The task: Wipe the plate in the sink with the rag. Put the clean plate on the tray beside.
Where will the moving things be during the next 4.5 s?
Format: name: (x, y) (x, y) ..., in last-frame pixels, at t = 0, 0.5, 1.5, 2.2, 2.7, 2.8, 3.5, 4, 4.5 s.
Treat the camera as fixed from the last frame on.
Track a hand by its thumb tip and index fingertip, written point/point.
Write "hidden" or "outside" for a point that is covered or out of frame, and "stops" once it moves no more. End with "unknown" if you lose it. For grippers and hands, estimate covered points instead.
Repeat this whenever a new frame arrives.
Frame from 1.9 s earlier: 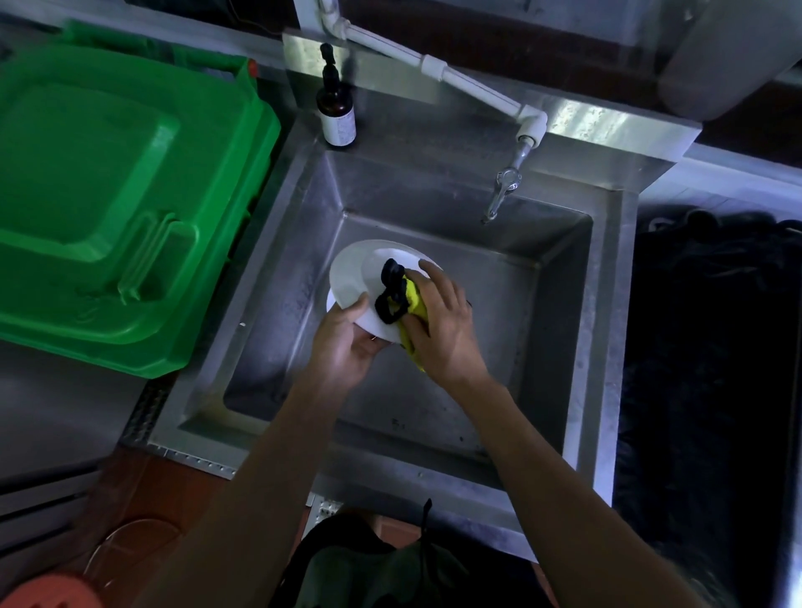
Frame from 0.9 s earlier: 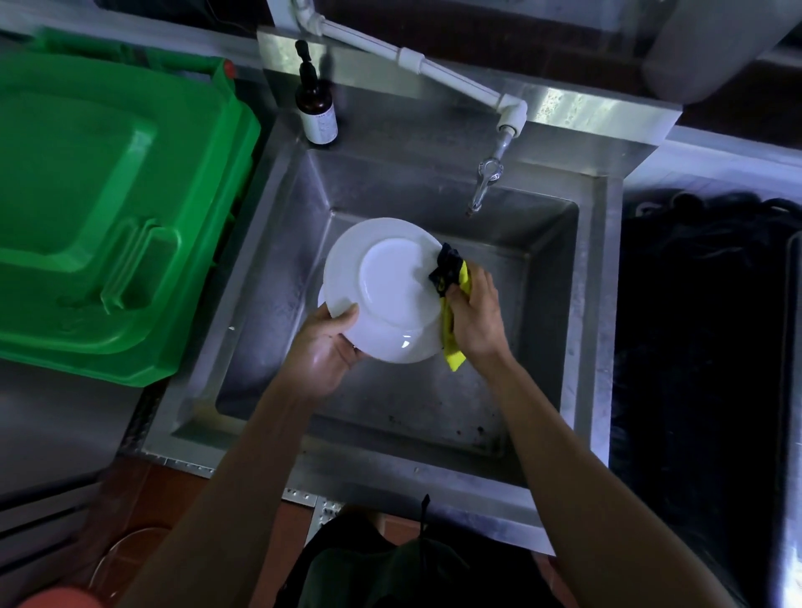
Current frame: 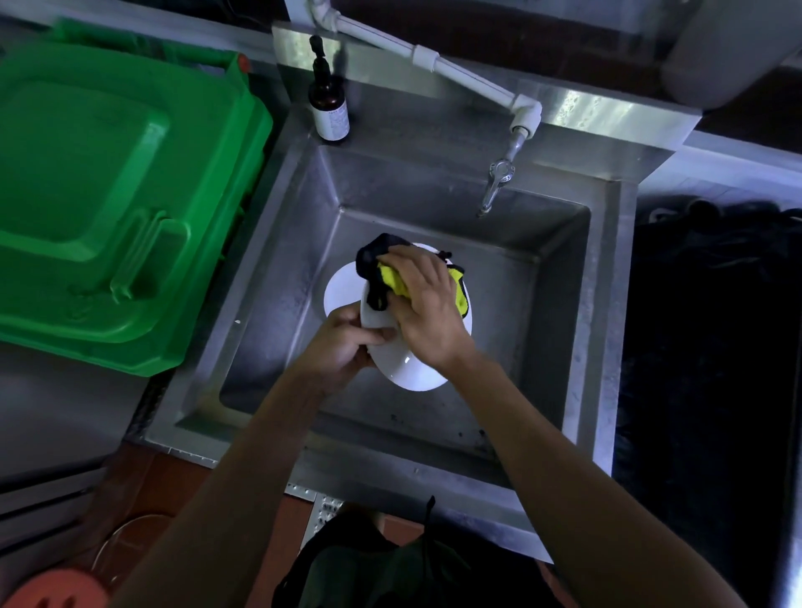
yellow and black rag: (399, 275) (410, 262) (396, 309) (443, 323) (441, 307) (443, 309) (744, 406) outside outside
white plate: (415, 321) (403, 319) (379, 278) (352, 309) (378, 338) (392, 340) outside outside outside
left hand: (394, 332)/(402, 314) (386, 330)/(394, 306) (365, 285)/(371, 279) (339, 315)/(352, 296) (380, 336)/(392, 317) (395, 333)/(406, 321) (649, 334)/(680, 326) outside outside
right hand: (394, 300)/(385, 261) (406, 267)/(409, 237) (390, 326)/(396, 290) (442, 328)/(437, 288) (446, 312)/(445, 267) (452, 315)/(449, 269) (742, 418)/(765, 360) outside outside

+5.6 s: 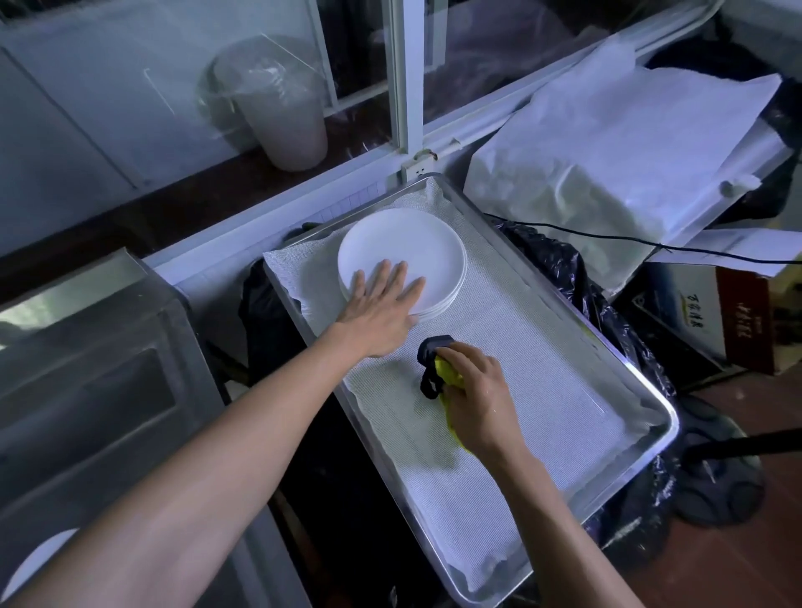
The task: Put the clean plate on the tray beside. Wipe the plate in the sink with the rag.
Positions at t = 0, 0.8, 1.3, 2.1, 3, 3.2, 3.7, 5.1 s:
yellow and black rag: (444, 371) (281, 393) (23, 549) (21, 594) (64, 592) (56, 597) outside outside
white plate: (401, 259) (432, 245) stops
white plate: (35, 563) (35, 563) (35, 563) (35, 563) (77, 585) (67, 597) outside outside
left hand: (414, 313)/(419, 273) (234, 450)/(241, 416) outside outside outside outside outside outside
right hand: (451, 394)/(436, 354) (289, 410)/(266, 368) (43, 558)/(4, 528) (35, 590)/(7, 585) (76, 591)/(46, 585) (68, 594)/(42, 589) outside/(20, 607) outside

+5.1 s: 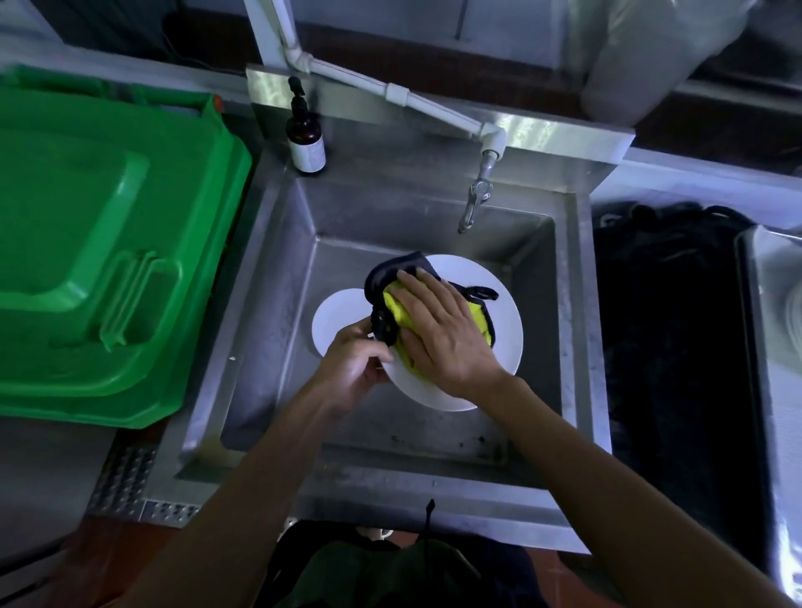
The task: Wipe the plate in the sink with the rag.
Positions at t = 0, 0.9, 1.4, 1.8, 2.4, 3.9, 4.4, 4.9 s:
yellow and black rag: (411, 302) (449, 302) (407, 315) (451, 316) (467, 274) (454, 288) (419, 331) (454, 343)
white plate: (451, 333) (423, 303) (419, 294) (416, 302) (435, 334) (420, 312) (426, 298) (418, 314)
left hand: (393, 360)/(408, 333) (389, 346)/(395, 309) (377, 352)/(386, 313) (376, 346)/(386, 307) (385, 362)/(405, 330) (385, 353)/(389, 316) (389, 356)/(398, 317) (381, 360)/(386, 325)
right hand: (404, 326)/(399, 284) (447, 318)/(462, 286) (401, 334)/(414, 302) (453, 332)/(469, 302) (472, 283)/(482, 250) (454, 301)/(469, 271) (408, 348)/(425, 316) (453, 351)/(476, 322)

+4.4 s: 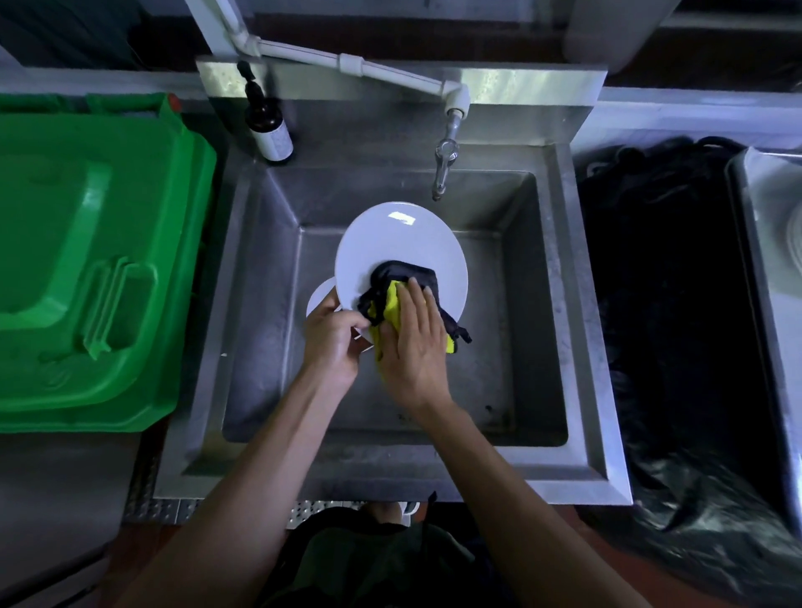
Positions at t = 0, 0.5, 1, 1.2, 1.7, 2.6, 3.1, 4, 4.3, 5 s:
yellow and black rag: (397, 302) (437, 311) (454, 296) (450, 294) (443, 281) (427, 287) (410, 282) (392, 287) (422, 288) (428, 258)
white plate: (401, 268) (395, 286) (394, 307) (397, 322) (394, 311) (380, 284) (348, 254) (370, 259) (376, 264) (391, 301)
left hand: (370, 330)/(373, 290) (363, 335)/(362, 300) (346, 342)/(361, 311) (350, 337)/(374, 306) (350, 306)/(394, 278) (354, 284)/(363, 282) (340, 268)/(339, 258) (349, 280)/(360, 270) (353, 285)/(360, 270) (358, 324)/(369, 310)
right hand: (388, 320)/(402, 287) (436, 318)/(457, 287) (454, 293)/(460, 264) (450, 291)/(451, 260) (456, 293)/(443, 257) (442, 301)/(432, 271) (419, 298)/(410, 250) (385, 302)/(397, 270) (424, 292)/(425, 267) (425, 260)/(420, 240)

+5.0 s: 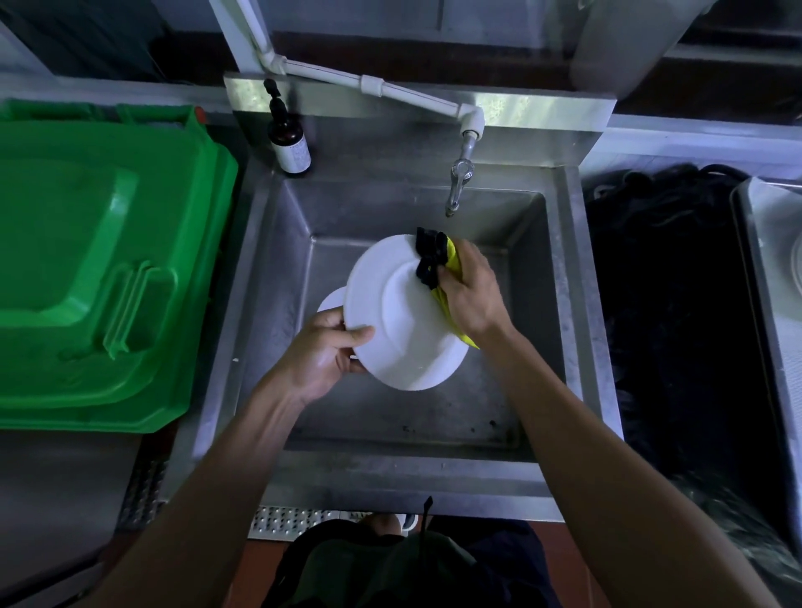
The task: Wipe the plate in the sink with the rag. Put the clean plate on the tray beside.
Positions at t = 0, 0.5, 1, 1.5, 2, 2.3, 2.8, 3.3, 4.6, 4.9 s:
yellow and black rag: (442, 272) (400, 268) (387, 285) (413, 255) (422, 279) (399, 290) (408, 311) (463, 286) (546, 293) (694, 325)
white plate: (406, 312) (404, 322) (403, 328) (394, 306) (388, 283) (387, 280) (376, 271) (397, 282) (508, 257) (661, 238)
left hand: (374, 334)/(384, 321) (378, 329)/(387, 316) (380, 334)/(389, 321) (366, 329)/(375, 311) (371, 312)/(377, 294) (368, 300)/(376, 284) (354, 289)/(365, 280) (356, 305)/(370, 292) (483, 283)/(480, 295) (614, 263)/(610, 273)
right hand: (440, 274)/(435, 254) (406, 292)/(391, 252) (394, 309)/(379, 272) (414, 263)/(417, 232) (421, 295)/(428, 261) (400, 311)/(401, 276) (409, 327)/(414, 293) (466, 297)/(469, 258) (558, 301)/(554, 258) (700, 327)/(707, 282)

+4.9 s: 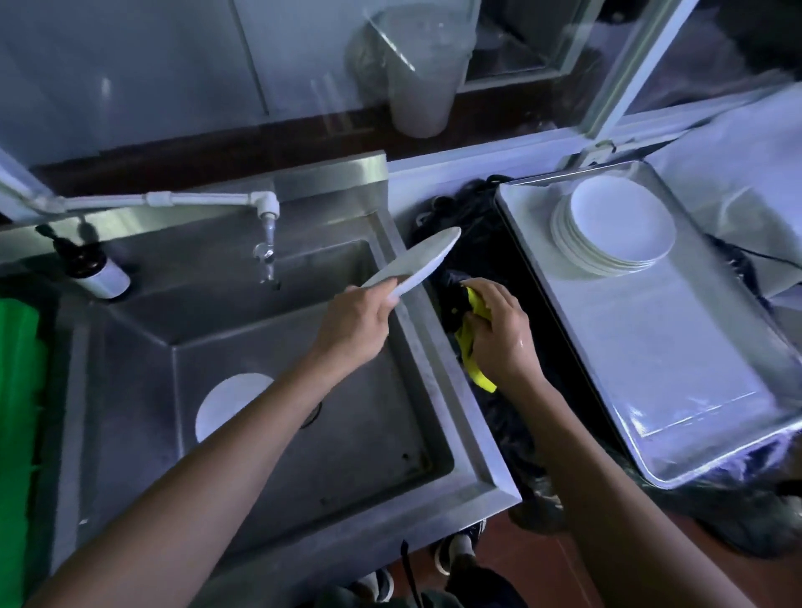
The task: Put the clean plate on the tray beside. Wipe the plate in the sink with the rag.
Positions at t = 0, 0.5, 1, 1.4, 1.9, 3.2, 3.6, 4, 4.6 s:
yellow and black rag: (470, 321) (645, 297) (691, 301) (684, 299) (670, 305) (303, 373) (242, 405) (249, 407) (251, 400)
white plate: (412, 265) (609, 200) (658, 213) (643, 211) (634, 215) hidden hidden hidden hidden
left hand: (388, 295)/(389, 304) (572, 231)/(605, 218) (632, 236)/(643, 237) (610, 247)/(643, 227) (611, 258)/(628, 237) (252, 424)/(256, 405) (195, 452)/(190, 435) (200, 452)/(201, 447) (215, 441)/(208, 442)
right hand: (474, 321)/(464, 285) (655, 308)/(636, 271) (699, 311)/(689, 279) (691, 310)/(685, 281) (677, 315)/(670, 286) (318, 380)/(295, 355) (249, 407)/(227, 396) (256, 404)/(240, 399) (260, 397)/(236, 391)

